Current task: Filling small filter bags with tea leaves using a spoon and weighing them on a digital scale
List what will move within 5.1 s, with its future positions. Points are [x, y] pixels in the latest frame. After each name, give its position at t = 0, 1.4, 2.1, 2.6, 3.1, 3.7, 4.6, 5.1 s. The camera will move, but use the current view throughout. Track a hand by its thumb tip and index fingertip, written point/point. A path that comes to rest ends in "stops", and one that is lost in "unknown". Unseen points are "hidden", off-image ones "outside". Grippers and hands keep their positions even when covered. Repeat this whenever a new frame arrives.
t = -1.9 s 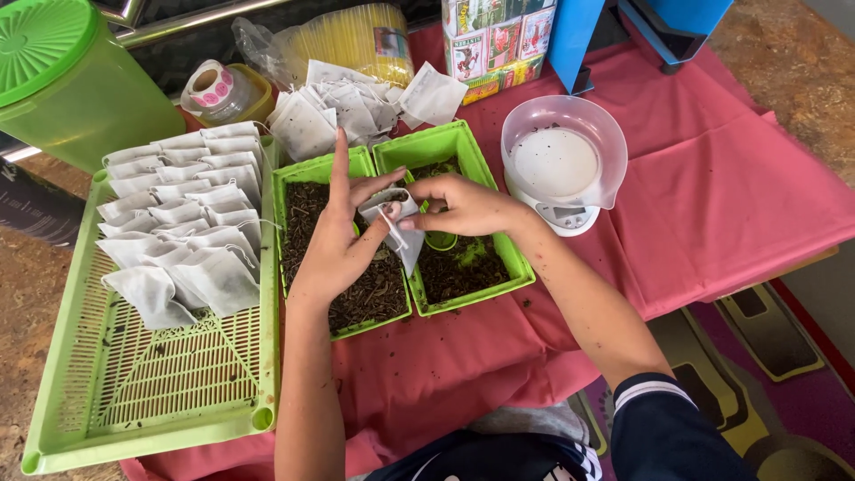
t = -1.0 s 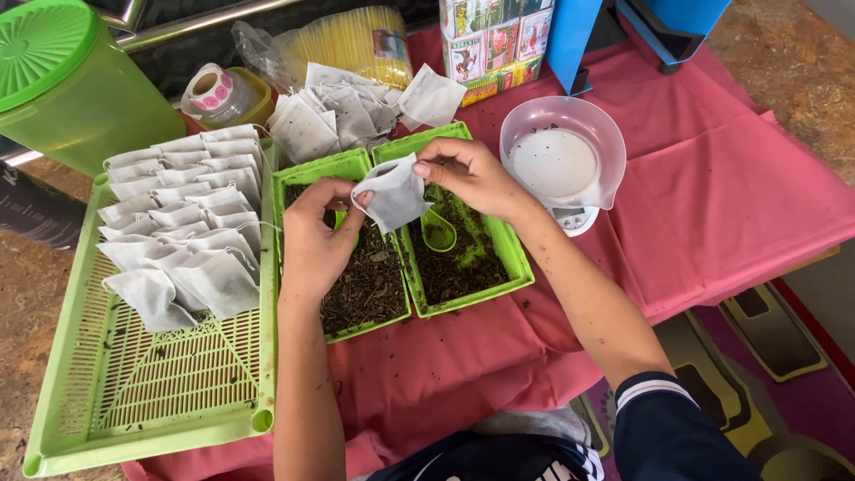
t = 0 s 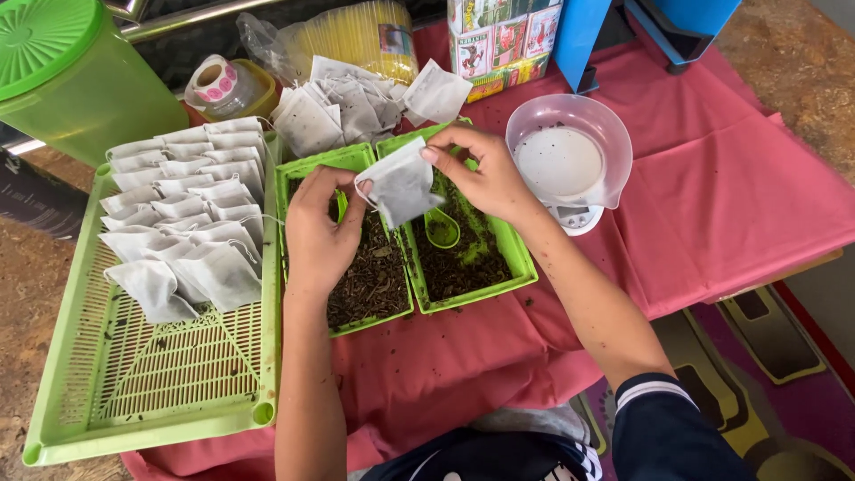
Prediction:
white filter bag with tea: [401, 184] [375, 197] [379, 196] [378, 198] [378, 198] [553, 218] [552, 112] [544, 106]
left hand: [362, 185]/[364, 184] [358, 186]/[353, 188] [359, 184]/[355, 189] [362, 188]/[356, 192] [363, 189]/[356, 191] [542, 201]/[541, 200] [536, 106]/[536, 91] [506, 71]/[505, 95]
right hand: [426, 151]/[421, 152] [588, 266]/[594, 227] [587, 257]/[590, 227] [603, 246]/[601, 238] [605, 245]/[602, 238] [616, 249]/[616, 227] [571, 94]/[576, 71] [688, 93]/[675, 92]

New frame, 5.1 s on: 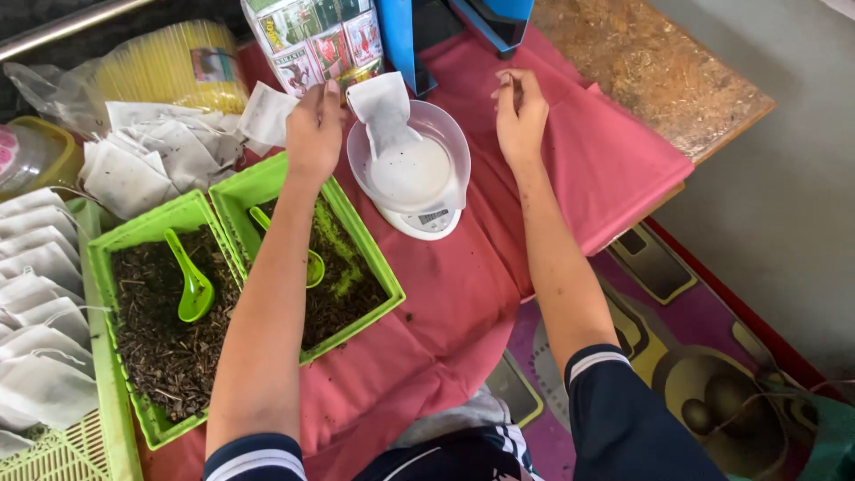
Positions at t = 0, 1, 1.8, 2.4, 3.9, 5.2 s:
white filter bag with tea: [383, 112] [383, 112] [352, 96] [210, 218] [204, 189] [200, 224]
left hand: [331, 84]/[343, 106] [356, 84]/[349, 108] [325, 85]/[322, 90] [152, 203]/[155, 199] [199, 244]/[201, 239] [203, 246]/[198, 241]
right hand: [508, 79]/[498, 79] [491, 85]/[484, 83] [494, 85]/[485, 80] [220, 238]/[206, 217] [223, 235]/[229, 224] [226, 234]/[219, 212]

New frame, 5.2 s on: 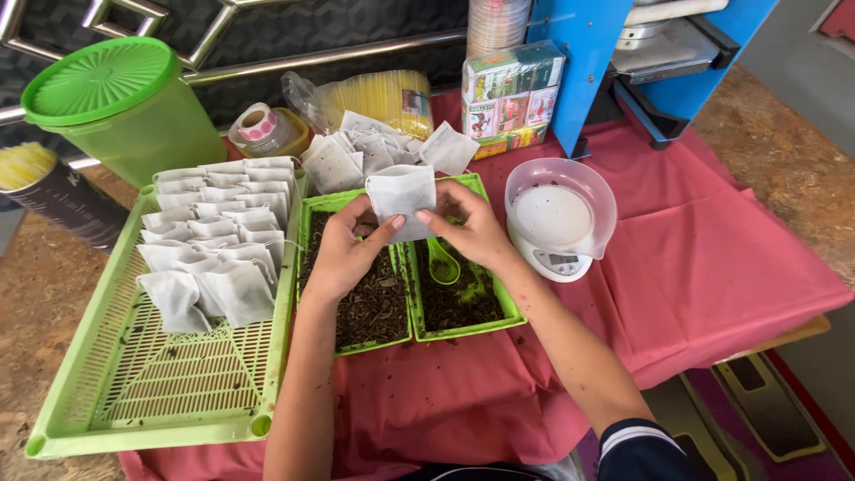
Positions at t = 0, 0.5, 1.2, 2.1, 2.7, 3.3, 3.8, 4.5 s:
white filter bag with tea: [402, 203] [405, 205] [404, 199] [211, 321] [197, 307] [202, 302] [195, 299] [195, 299]
left hand: [401, 218]/[394, 215] [402, 219]/[395, 218] [396, 213]/[387, 210] [193, 344]/[175, 331] [176, 319]/[169, 313] [186, 311]/[175, 304] [187, 329]/[141, 277] [179, 323]/[150, 299]
right hand: [419, 215]/[420, 198] [425, 212]/[425, 200] [429, 205]/[430, 199] [237, 285]/[235, 263] [244, 279]/[242, 273] [252, 274]/[246, 271] [266, 268]/[259, 257] [337, 253]/[332, 238]

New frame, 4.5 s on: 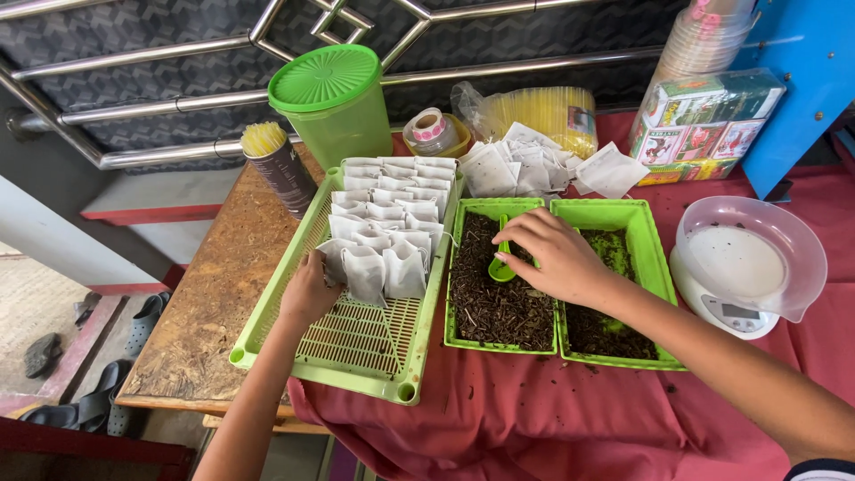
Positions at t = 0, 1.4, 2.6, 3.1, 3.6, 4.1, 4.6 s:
white drawstring filter bag: hidden hidden hidden hidden hidden [552, 95] [599, 213]
left hand: [341, 287]/[324, 263] [342, 265]/[315, 259] [361, 242]/[367, 220] [489, 159]/[487, 143] [515, 135]/[511, 126] [525, 104]/[524, 93] [614, 211]/[600, 206]
right hand: [503, 256]/[497, 241] [454, 277]/[450, 264] [526, 223]/[523, 210] [572, 240]/[568, 215] [584, 229]/[578, 208] [592, 218]/[584, 199] [602, 226]/[606, 198]

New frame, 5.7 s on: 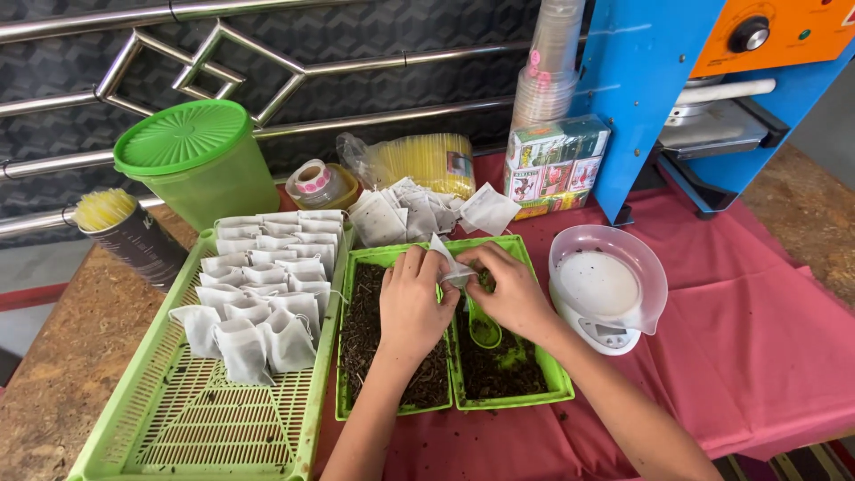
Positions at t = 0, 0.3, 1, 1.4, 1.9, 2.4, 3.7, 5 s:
white drawstring filter bag: [450, 263] [454, 267] [452, 274] [454, 279] [464, 282] [463, 282] [438, 284] [436, 292]
green plastic spoon: [480, 319] [480, 319] [480, 319] [480, 319] [480, 319] [480, 319] [471, 269] [469, 338]
left hand: [440, 288]/[440, 275] [445, 289]/[451, 273] [438, 276]/[450, 273] [447, 291]/[443, 280] [442, 276]/[452, 256] [445, 280]/[449, 249] [422, 271]/[428, 265] [423, 274]/[424, 271]
right hand: [472, 278]/[460, 261] [475, 271]/[466, 273] [466, 282]/[465, 273] [473, 281]/[475, 276] [475, 280]/[473, 269] [471, 280]/[473, 240] [482, 268]/[481, 255] [458, 322]/[446, 310]

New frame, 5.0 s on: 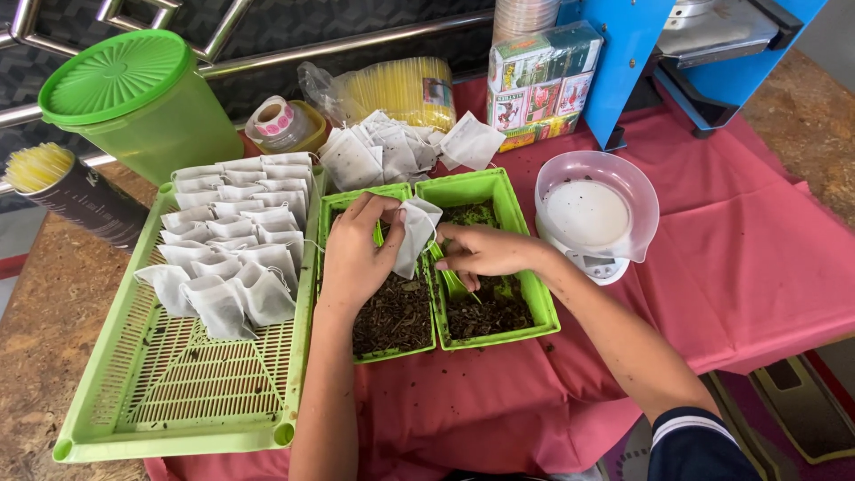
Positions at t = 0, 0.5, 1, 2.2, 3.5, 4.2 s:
white drawstring filter bag: [415, 234] [410, 233] [408, 238] [407, 230] [403, 243] [399, 241]
green plastic spoon: [454, 279] [464, 238] [462, 195] [453, 196] [433, 210] [460, 206]
left hand: [399, 216]/[401, 212] [399, 220]/[407, 212] [412, 231]/[420, 218] [426, 237]/[407, 198] [415, 235]/[403, 177] [415, 227]/[398, 181]
right hand: [442, 264]/[430, 252] [463, 204]/[456, 199] [479, 171]/[485, 161] [468, 184]/[472, 175] [445, 217]/[434, 207] [466, 205]/[455, 196]

